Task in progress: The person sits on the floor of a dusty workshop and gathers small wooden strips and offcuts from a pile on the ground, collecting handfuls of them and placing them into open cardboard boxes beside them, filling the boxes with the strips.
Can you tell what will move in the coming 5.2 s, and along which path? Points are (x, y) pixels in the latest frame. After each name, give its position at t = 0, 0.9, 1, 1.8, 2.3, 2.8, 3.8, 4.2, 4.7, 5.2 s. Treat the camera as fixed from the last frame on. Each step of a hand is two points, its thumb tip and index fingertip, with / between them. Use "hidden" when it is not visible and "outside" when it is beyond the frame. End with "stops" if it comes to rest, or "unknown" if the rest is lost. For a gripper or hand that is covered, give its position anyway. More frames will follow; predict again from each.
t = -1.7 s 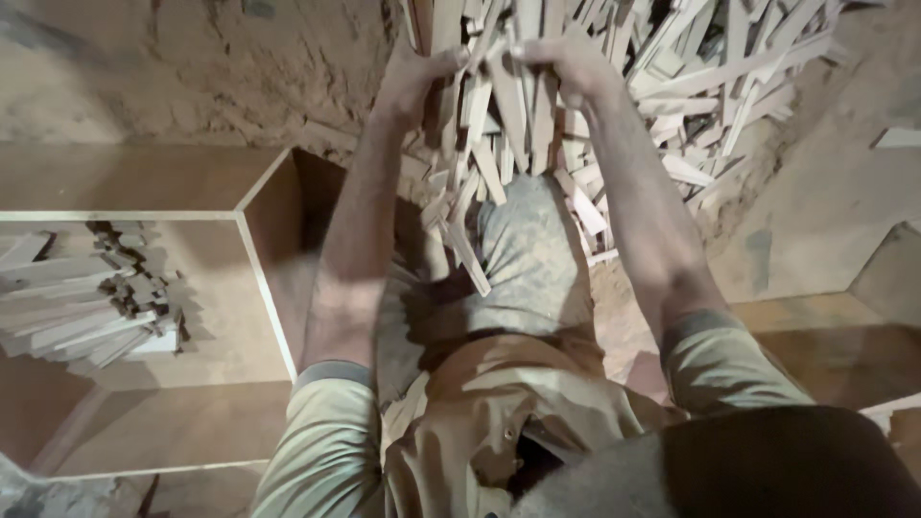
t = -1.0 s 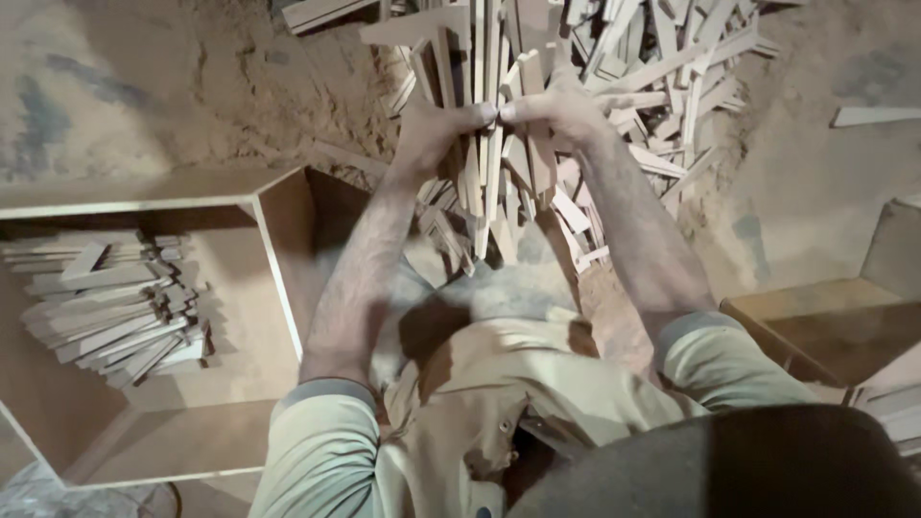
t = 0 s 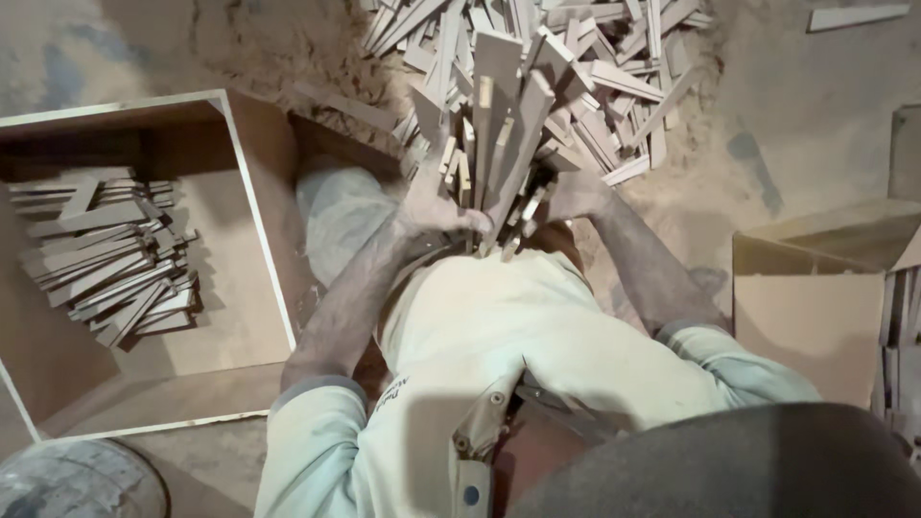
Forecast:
bundle of wooden strips: (492, 151) (497, 209) (493, 208) (526, 185) (540, 65) (250, 219) (174, 245) (180, 272) hidden hidden
left hand: (488, 229)/(451, 114) (463, 279)/(475, 203) (458, 276)/(482, 222) (489, 267)/(478, 155) (535, 123)/(484, 54) (244, 255)/(252, 239) (157, 255)/(98, 293) (233, 273)/(187, 276) (277, 214)/(240, 207) (424, 142)/(409, 133)
right hand: (526, 219)/(537, 130) (527, 258)/(507, 207) (530, 260)/(506, 200) (541, 226)/(517, 188) (559, 101)/(543, 81) (226, 245)/(210, 234) (175, 215)/(125, 197) (331, 124)/(306, 89) (575, 131)/(582, 116) (527, 128)/(542, 112)

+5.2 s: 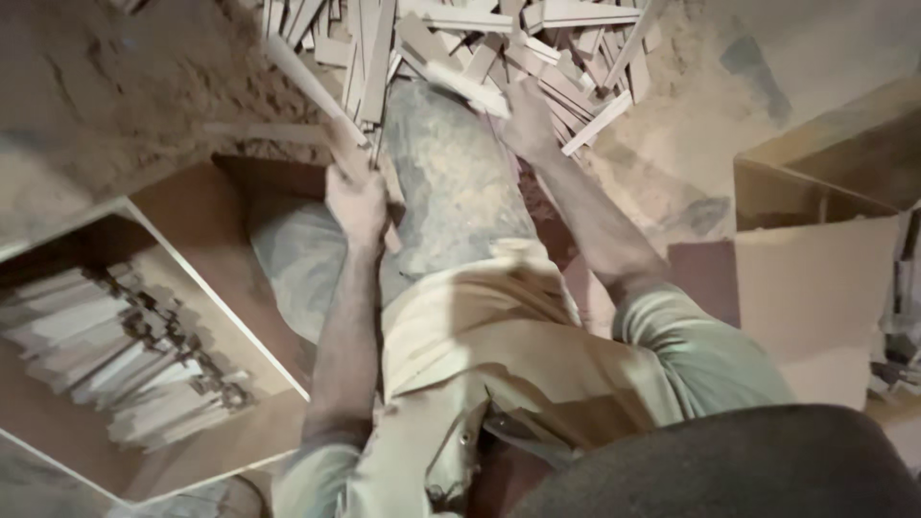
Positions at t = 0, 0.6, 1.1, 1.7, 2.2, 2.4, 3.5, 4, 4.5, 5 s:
bundle of wooden strips: (343, 141) (359, 75) (306, 12) outside outside outside outside outside (321, 76) (440, 152)
left hand: (370, 151)/(351, 142) (397, 66)/(337, 19) (375, 66)/(329, 44) outside outside outside outside outside (329, 94)/(329, 74) (447, 228)/(388, 141)
right hand: (481, 99)/(494, 74) (467, 60)/outside unknown

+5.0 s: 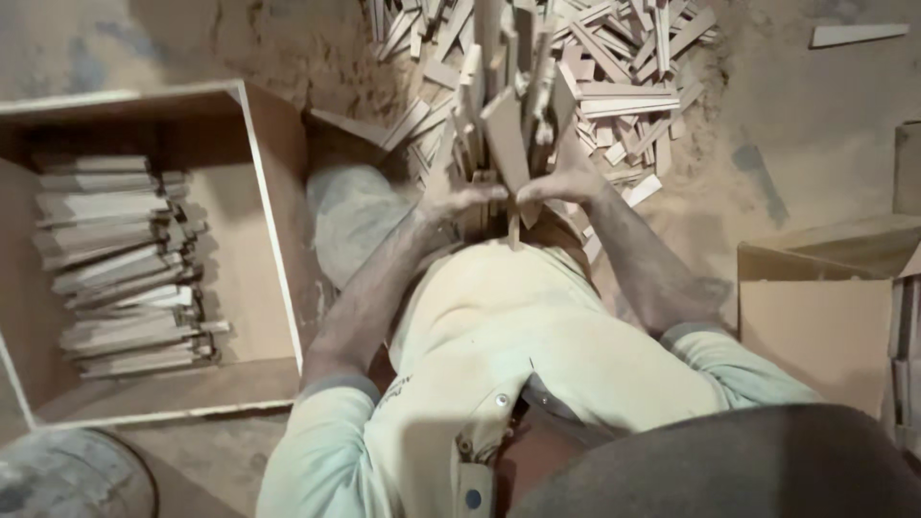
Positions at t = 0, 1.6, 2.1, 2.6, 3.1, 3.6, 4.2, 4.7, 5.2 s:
bundle of wooden strips: (507, 129) (127, 147) hidden hidden hidden hidden hidden hidden hidden
bundle of wooden strips: hidden hidden hidden hidden hidden hidden hidden (421, 135) (367, 158)
left hand: (496, 190)/(465, 115) (76, 146)/(113, 148) (229, 166)/(207, 169) (206, 139)/(192, 143) (456, 137)/(423, 103) (458, 118)/(453, 93) (414, 152)/(393, 143) (420, 131)/(393, 101) (386, 136)/(346, 150)
right hand: (519, 200)/(532, 113) (130, 155)/(93, 100) (445, 132)/(435, 106) (589, 139)/(597, 124) (544, 131)/(552, 86) (558, 138)/(582, 100) unknown

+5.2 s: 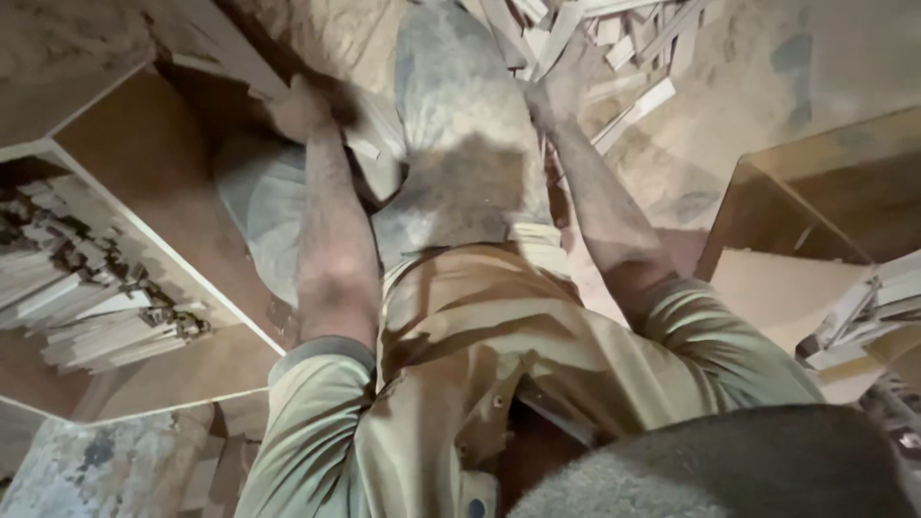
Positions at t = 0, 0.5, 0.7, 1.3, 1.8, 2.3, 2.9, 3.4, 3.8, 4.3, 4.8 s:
bundle of wooden strips: (273, 79) (349, 87) (316, 70) (519, 7) (530, 5) (547, 25) (509, 90) (517, 104) (516, 47) (427, 55) (82, 167)
left hand: (289, 41)/(239, 68) (377, 100)/(350, 112) (356, 100)/(324, 101) outside outside outside (505, 166)/(465, 55) (512, 190)/(454, 91) (507, 128)/(457, 9) (406, 68)/(359, 25) (65, 171)/(103, 145)
right hand: (492, 55)/outside (506, 57)/(555, 14) (563, 62)/(602, 21) outside (516, 0)/outside outside (504, 157)/(530, 48) (533, 158)/(511, 63) (546, 92)/(538, 8) (427, 151)/(390, 64) (83, 181)/(70, 129)

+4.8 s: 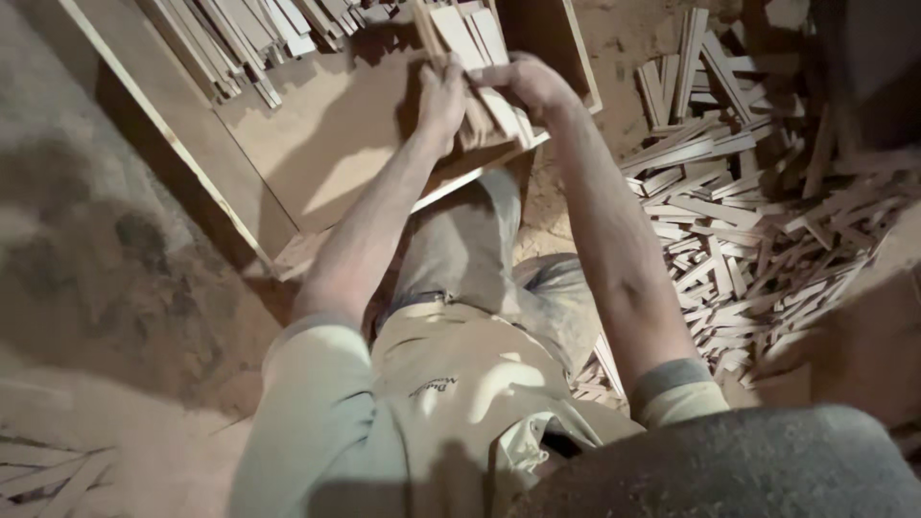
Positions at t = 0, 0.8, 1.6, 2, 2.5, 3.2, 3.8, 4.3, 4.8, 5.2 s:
bundle of wooden strips: (472, 72) (491, 83) (472, 88) stops
bundle of wooden strips: hidden hidden hidden hidden (527, 402) (540, 373) (567, 409) (660, 319) (707, 330) (682, 325)
left hand: (458, 51)/(439, 59) (474, 52)/(437, 15) unknown
right hand: (475, 78)/(484, 63) (549, 129)/(564, 97) (570, 250)/(582, 237) (546, 392)/(549, 388) (532, 390)/(533, 409) (561, 353)/(551, 381) (577, 394)/(580, 392) (710, 355)/(701, 357) (718, 335)/(707, 342) (694, 325)/(707, 320)

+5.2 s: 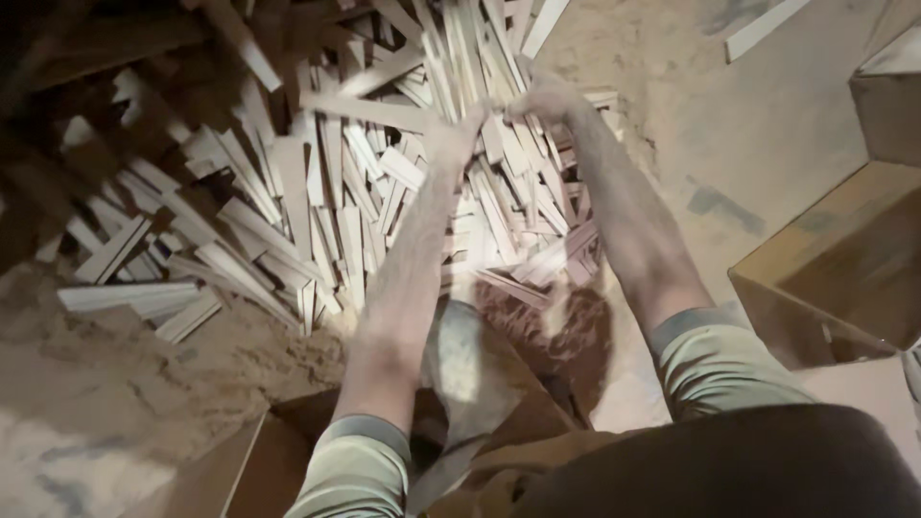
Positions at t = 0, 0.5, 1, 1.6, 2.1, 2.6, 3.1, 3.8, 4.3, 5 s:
bundle of wooden strips: (492, 115) (467, 188) (427, 270) (496, 443) (490, 384) (454, 373) outside hidden hidden hidden
left hand: (492, 95)/(459, 95) (456, 202)/(436, 187) (431, 270)/(432, 245) (536, 508)/(465, 456) (532, 460)/(465, 412) (482, 391)/(443, 350) outside/(212, 504) (475, 401)/(434, 377) (525, 266)/(516, 273) (408, 254)/(405, 260)
right hand: (486, 121)/(486, 46) (452, 212)/(458, 132) (448, 305)/(439, 200) (524, 457)/(499, 429) (508, 401)/(473, 342) (504, 423)/(466, 386) outside (539, 260)/(531, 240) (534, 279)/(514, 235) (474, 249)/(516, 204)

